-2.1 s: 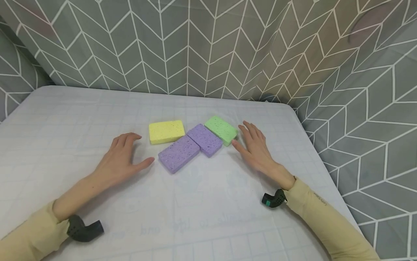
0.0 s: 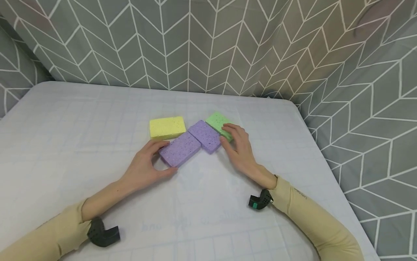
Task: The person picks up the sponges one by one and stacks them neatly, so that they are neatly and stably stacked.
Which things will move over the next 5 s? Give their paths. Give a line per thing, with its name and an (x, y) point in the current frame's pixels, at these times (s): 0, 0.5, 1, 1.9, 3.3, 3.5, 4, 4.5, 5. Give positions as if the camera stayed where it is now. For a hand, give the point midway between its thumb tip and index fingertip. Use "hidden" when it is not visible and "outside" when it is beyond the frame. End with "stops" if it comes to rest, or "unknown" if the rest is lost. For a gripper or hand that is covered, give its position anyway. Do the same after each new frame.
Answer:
purple sponge: (180, 150) (180, 150) (180, 149) (179, 148) (189, 159) (189, 160) (190, 161) stops
left hand: (170, 157) (169, 157) (169, 157) (167, 155) (173, 163) (174, 164) stops
right hand: (221, 134) (221, 134) (219, 135) (218, 138) (212, 150) (210, 154) (209, 157) stops

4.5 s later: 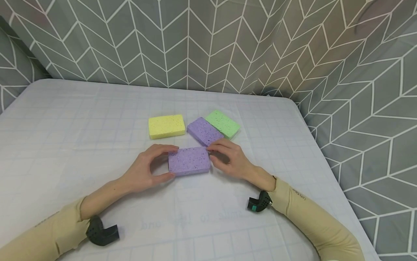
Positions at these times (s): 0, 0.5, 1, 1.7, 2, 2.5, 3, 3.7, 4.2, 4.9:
right hand: (208, 155) (205, 156) (204, 159) (203, 160) (204, 160) (203, 161) (203, 162) (203, 158) (206, 154) (207, 152)

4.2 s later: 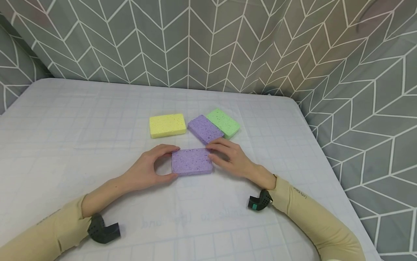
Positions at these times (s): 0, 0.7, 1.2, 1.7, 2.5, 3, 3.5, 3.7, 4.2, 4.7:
right hand: (207, 154) (208, 151) (209, 149) (211, 147) (214, 143) (215, 140) stops

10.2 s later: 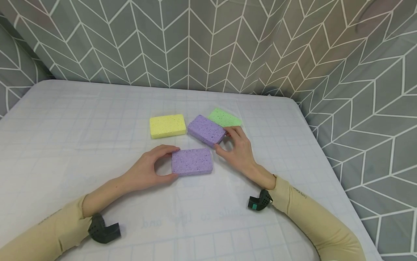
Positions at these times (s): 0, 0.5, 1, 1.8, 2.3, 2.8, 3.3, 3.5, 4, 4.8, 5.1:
purple sponge: (207, 130) (206, 131) (205, 132) (203, 134) (203, 133) (203, 133) (202, 133) (202, 135) (200, 136) stops

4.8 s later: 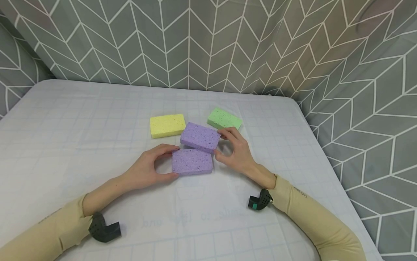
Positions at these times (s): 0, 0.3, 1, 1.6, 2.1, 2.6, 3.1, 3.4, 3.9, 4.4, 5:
purple sponge: (200, 138) (199, 139) (199, 140) (199, 141) (198, 144) (197, 146) (197, 148) (197, 149) (196, 151) stops
right hand: (216, 142) (215, 143) (215, 143) (215, 144) (214, 146) (214, 147) (213, 149) (213, 150) stops

